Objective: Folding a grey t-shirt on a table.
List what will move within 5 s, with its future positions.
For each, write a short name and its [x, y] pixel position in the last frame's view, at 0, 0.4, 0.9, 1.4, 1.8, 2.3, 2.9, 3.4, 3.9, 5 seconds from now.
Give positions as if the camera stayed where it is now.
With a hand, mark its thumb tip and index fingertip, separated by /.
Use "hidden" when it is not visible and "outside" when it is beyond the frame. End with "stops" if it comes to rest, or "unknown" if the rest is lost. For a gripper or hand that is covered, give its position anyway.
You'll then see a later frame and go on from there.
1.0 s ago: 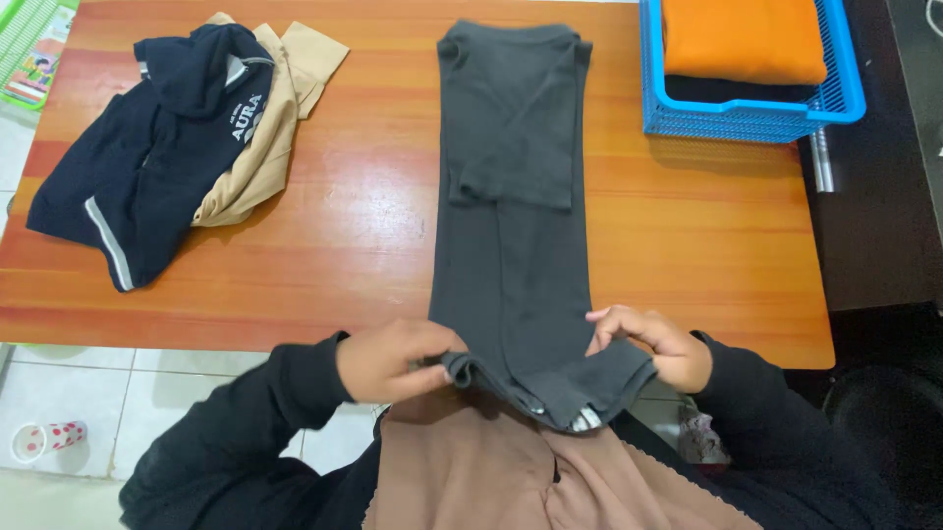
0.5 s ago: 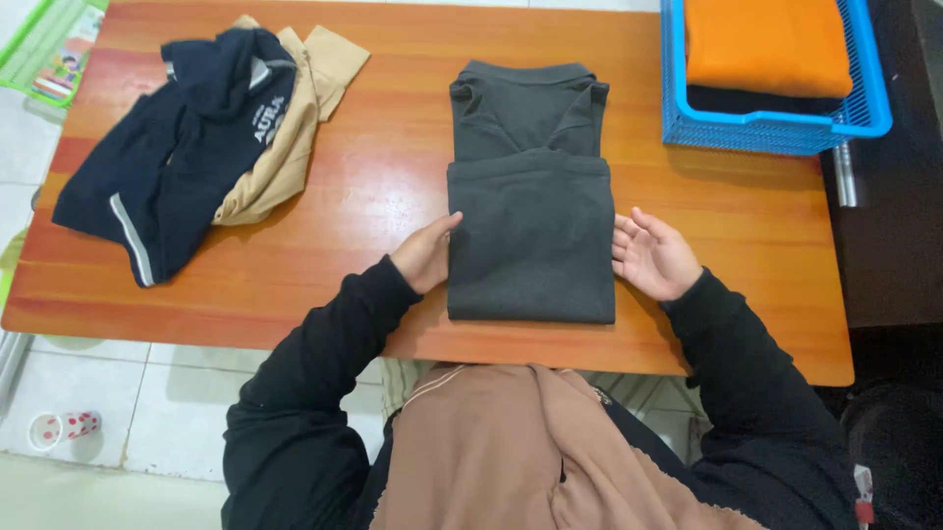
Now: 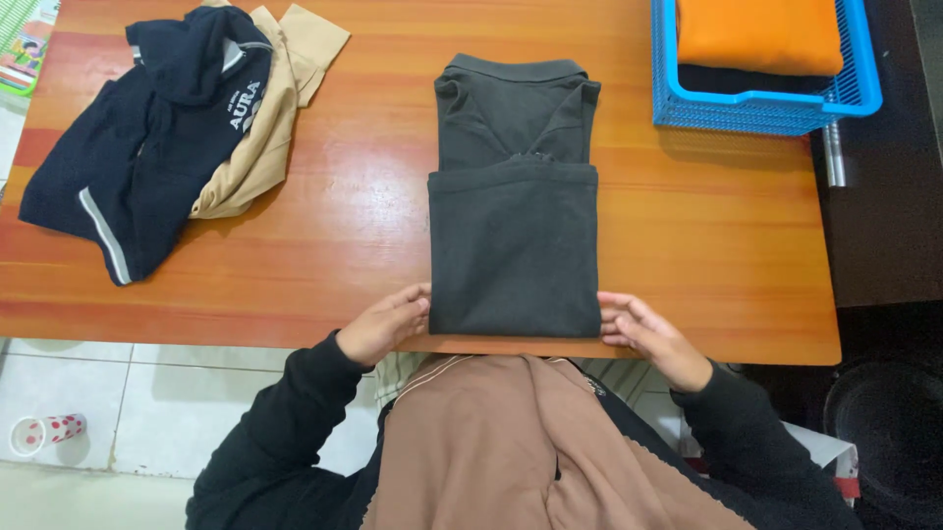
grey t-shirt: [514, 202] [516, 210] [514, 208] [521, 221] [519, 223] [518, 221] stops
left hand: [421, 303]/[442, 296] [500, 251]/[479, 184] [515, 254]/[508, 198] [443, 369]/[463, 314] [437, 228]/[423, 208] [464, 192]/[465, 190] [460, 202]/[480, 181] [422, 220]/[419, 201] [441, 327]/[432, 297] [452, 195]/[442, 186]
right hand: [621, 317]/[597, 297] [551, 265]/[561, 203] [507, 258]/[519, 202] [580, 372]/[569, 319] [598, 232]/[598, 201] [543, 211]/[558, 186] [564, 183]/[542, 176] [610, 217]/[624, 209] [584, 336]/[599, 336] [592, 192]/[599, 184]

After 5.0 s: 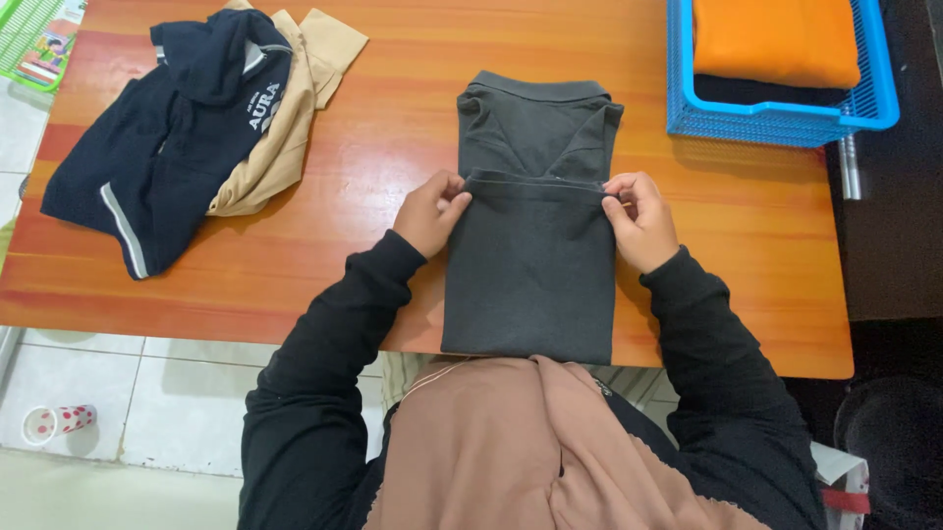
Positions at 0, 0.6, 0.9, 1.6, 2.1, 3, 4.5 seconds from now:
grey t-shirt: [533, 221] [537, 219] [534, 226] [538, 149] [539, 154] [537, 183] [548, 211]
left hand: [464, 199]/[455, 190] [440, 347]/[452, 309] [451, 349]/[448, 331] [486, 111]/[473, 87] [487, 86]/[470, 30] [538, 204]/[532, 158] [528, 175]/[535, 139]
right hand: [605, 200]/[612, 192] [601, 375]/[608, 347] [602, 370]/[604, 356] [591, 102]/[605, 82] [606, 84]/[626, 35] [532, 195]/[549, 150] [552, 170]/[573, 125]

